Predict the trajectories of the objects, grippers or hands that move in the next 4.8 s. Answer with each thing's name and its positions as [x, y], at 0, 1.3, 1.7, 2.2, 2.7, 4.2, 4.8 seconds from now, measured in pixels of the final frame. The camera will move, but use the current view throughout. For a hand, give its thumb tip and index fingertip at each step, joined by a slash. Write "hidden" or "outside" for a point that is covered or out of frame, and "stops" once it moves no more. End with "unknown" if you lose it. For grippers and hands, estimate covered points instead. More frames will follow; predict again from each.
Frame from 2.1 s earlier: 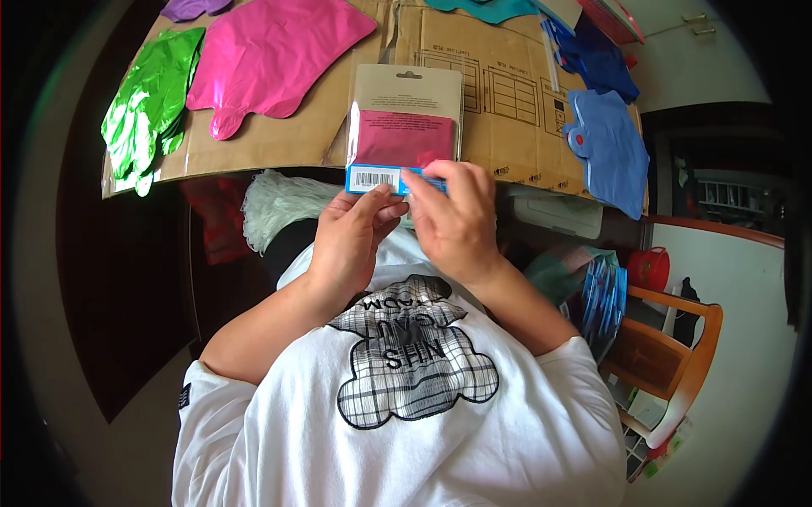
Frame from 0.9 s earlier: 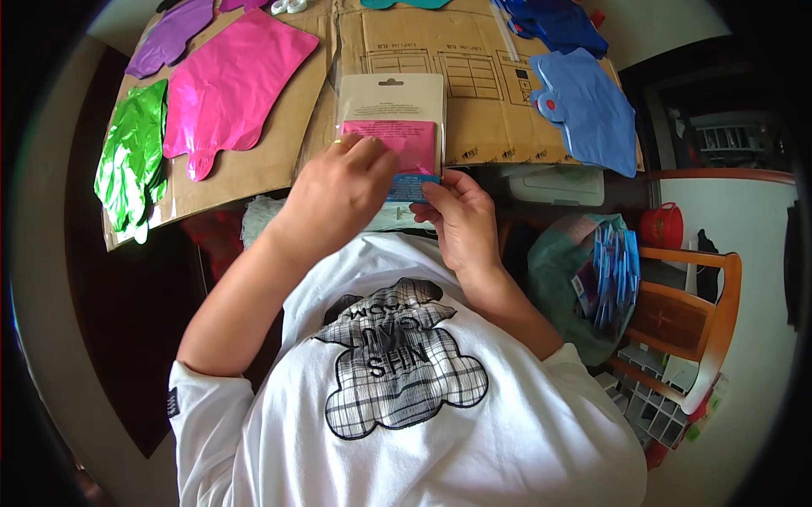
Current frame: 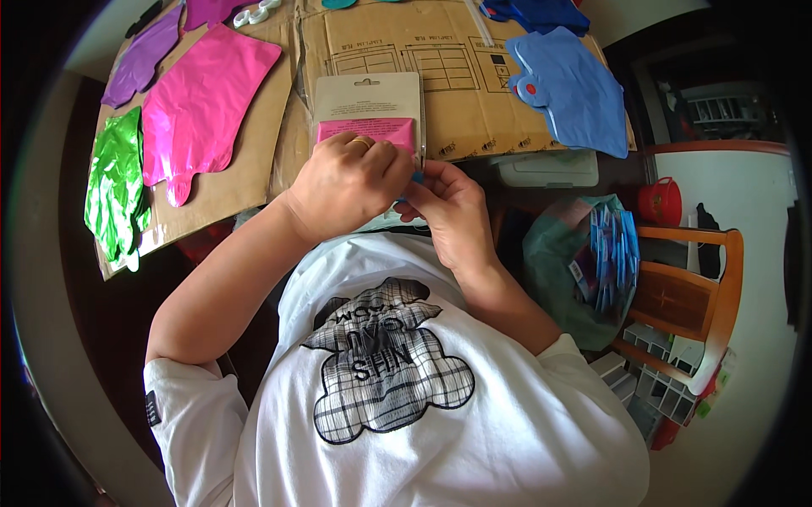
clear balloon packet with card and blue label: [369, 127] [367, 152] [361, 155] [365, 151] [369, 153] [377, 138] [382, 125]
left hand: [385, 186]/[395, 157] [351, 220]/[361, 211] [365, 221]/[370, 218] [385, 231]/[391, 243] [313, 87]/[319, 97] [318, 76]/[330, 89] [309, 69]/[326, 68]
right hand: [405, 182]/[404, 169] [425, 197]/[412, 192] [425, 200]/[412, 197] [419, 191]/[410, 186] [433, 185]/[421, 181] [437, 182]/[427, 176] [438, 175]/[432, 172]

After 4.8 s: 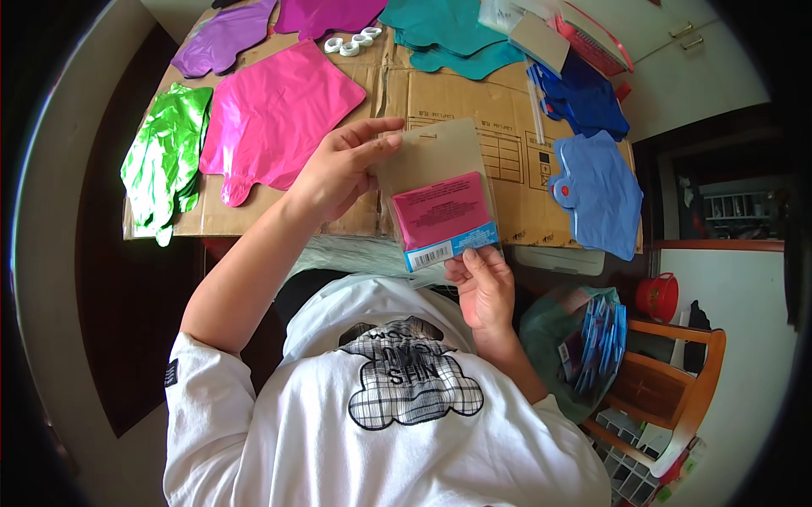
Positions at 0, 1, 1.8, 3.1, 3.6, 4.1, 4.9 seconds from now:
clear balloon packet with card and blue label: [439, 198] [426, 161] [423, 149] [429, 157] [429, 159] [422, 156] [422, 157]
thin white straw: hidden hidden hidden [478, 238] [482, 239] [467, 165] [463, 150]
left hand: [395, 131]/[405, 130] [410, 198]/[400, 162] [421, 209]/[429, 187] [440, 200]/[444, 191] [439, 204]/[443, 196] stops
right hand: [471, 251]/[467, 247] [468, 234]/[469, 206] [535, 130]/[542, 132] [507, 276]/[513, 281] [499, 272]/[507, 273] [472, 228]/[472, 206] [481, 209]/[477, 194]

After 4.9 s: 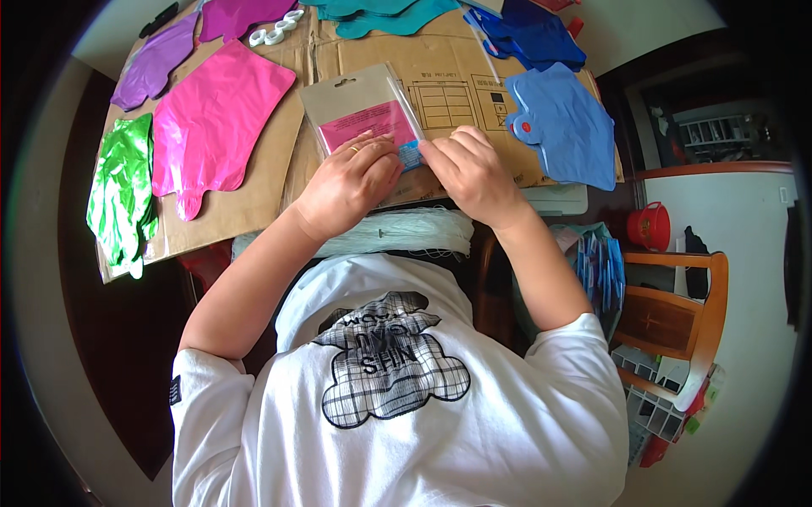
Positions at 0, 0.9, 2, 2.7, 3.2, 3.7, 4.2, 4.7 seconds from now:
clear balloon packet with card and blue label: [363, 122] [381, 137] [385, 137] [390, 140] [388, 138] [384, 141] [376, 144] [365, 146]
left hand: [394, 170]/[396, 158] [401, 191]/[408, 179] [388, 192]/[406, 181] [391, 194]/[407, 182] [387, 193]/[407, 181] [379, 195]/[407, 181] [363, 183]/[380, 184] [315, 214]/[340, 200]
right hand: [436, 162]/[428, 147] [453, 200]/[453, 189] [450, 214]/[457, 203] [437, 244]/[444, 240] [448, 210]/[452, 206] [429, 320]/[429, 316] [399, 146]/[406, 139] [448, 234]/[460, 216]

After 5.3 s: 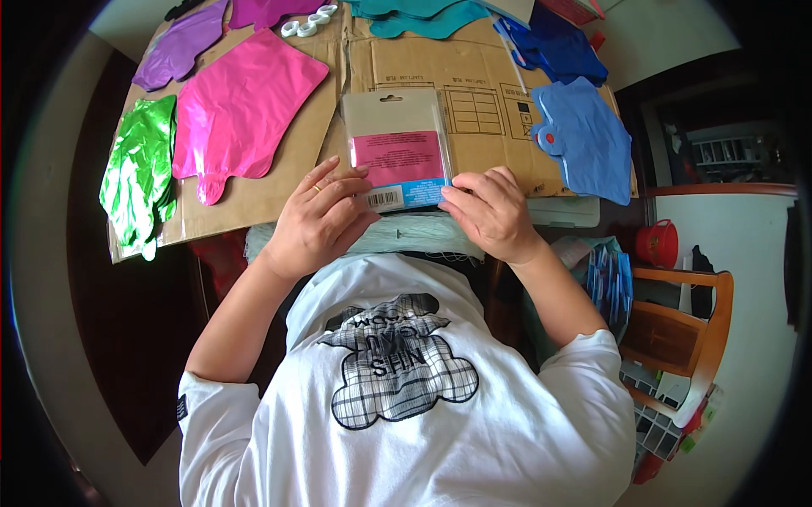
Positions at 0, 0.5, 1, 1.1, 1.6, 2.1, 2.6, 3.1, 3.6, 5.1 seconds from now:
clear balloon packet with card and blue label: [397, 150] [401, 150] [422, 139] [428, 146] [436, 151] [613, 247] [611, 284] hidden hidden hidden
pink star foil balloon: [244, 108] [244, 108] [244, 108] [244, 108] [244, 108] [244, 108] [244, 108] [244, 108] [238, 101] [82, 98]
left hand: [368, 216]/[363, 208] [350, 193]/[355, 153] [402, 229]/[434, 178] [404, 233]/[437, 185] [411, 229]/[442, 192] [408, 243]/[442, 206] [405, 240]/[426, 220] [250, 129]/[228, 119] [279, 109]/[263, 103] [99, 91]/[106, 72]
right hand: [450, 206]/[448, 193] [443, 191]/[457, 192] [456, 193]/[470, 196] [460, 201]/[472, 205] [455, 190]/[440, 203] [609, 275]/[600, 272] [611, 311]/[604, 308] [612, 211]/[619, 228] [311, 100]/[309, 94] [248, 85]/[276, 67]

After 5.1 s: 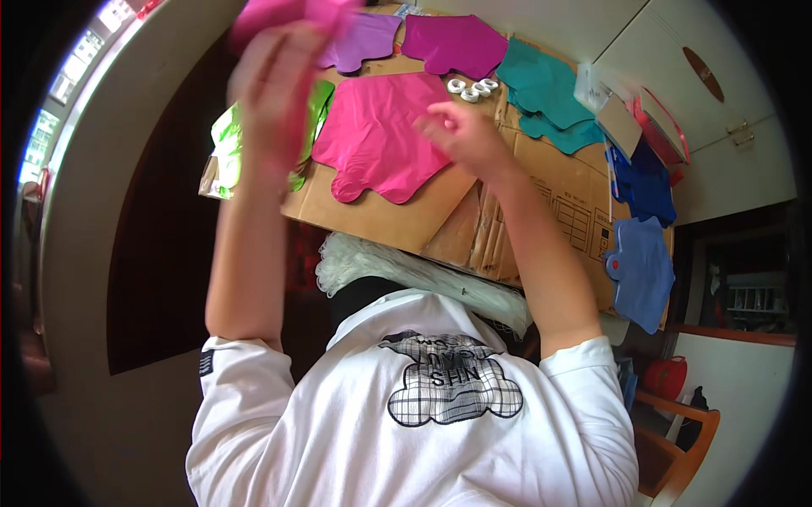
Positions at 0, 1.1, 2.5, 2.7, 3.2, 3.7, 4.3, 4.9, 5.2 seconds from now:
pink star foil balloon: [289, 38] [520, 198] [538, 209] stops
green star foil balloon: [231, 142] [272, 129] [438, 108] [536, 160] [546, 194] [550, 132] [421, 59] [246, 113] [245, 121]
green star foil balloon: hidden hidden hidden hidden hidden [564, 223] [670, 152] [634, 178] [566, 204]
left hand: [310, 45]/[319, 32] [278, 118]/[267, 118] [453, 184]/[459, 173] [463, 136]/[438, 90] [512, 191]/[501, 195] [547, 176]/[539, 164] [346, 65]/[358, 58] [224, 144]/[223, 147] [208, 140]/[212, 141]
right hand: [417, 124]/[435, 116] [533, 216]/[552, 182] [480, 97]/[473, 96] [578, 152]/[569, 139] [608, 164]/[610, 180] [581, 167]/[602, 148] [708, 170]/[697, 152] [633, 170]/[634, 175] [530, 178]/[538, 184]

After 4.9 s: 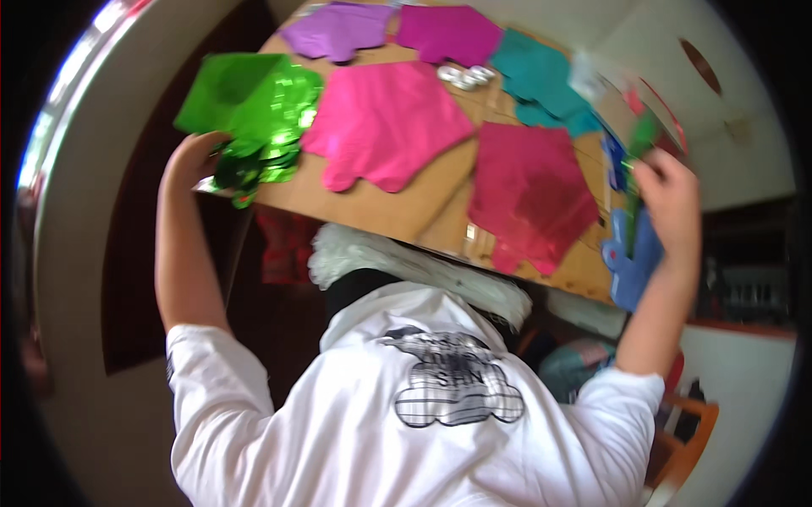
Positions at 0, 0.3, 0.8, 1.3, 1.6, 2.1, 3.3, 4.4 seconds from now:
green star foil balloon: [247, 101] [250, 109] [250, 116] [258, 116] [260, 119] [262, 117] [271, 113] [271, 113]
green star foil balloon: [638, 171] [568, 196] [543, 189] [545, 199] [539, 196] [532, 203] stops
light purple star foil balloon: [336, 29] [336, 29] [336, 29] [336, 29] [336, 29] [336, 29] [338, 28] [536, 128]
left hand: [224, 132]/[224, 135] [209, 128]/[212, 130] [197, 137]/[202, 133] [209, 141]/[217, 132] [219, 137]/[224, 127] [220, 143]/[212, 127] [306, 49]/[303, 46] [517, 78]/[529, 85]
right hand: [636, 163]/[638, 168] [531, 168]/[539, 174] [526, 183]/[532, 150] [478, 194]/[497, 146] [478, 185]/[496, 139] [493, 162]/[506, 128] [326, 48]/[333, 47] [606, 126]/[582, 115]

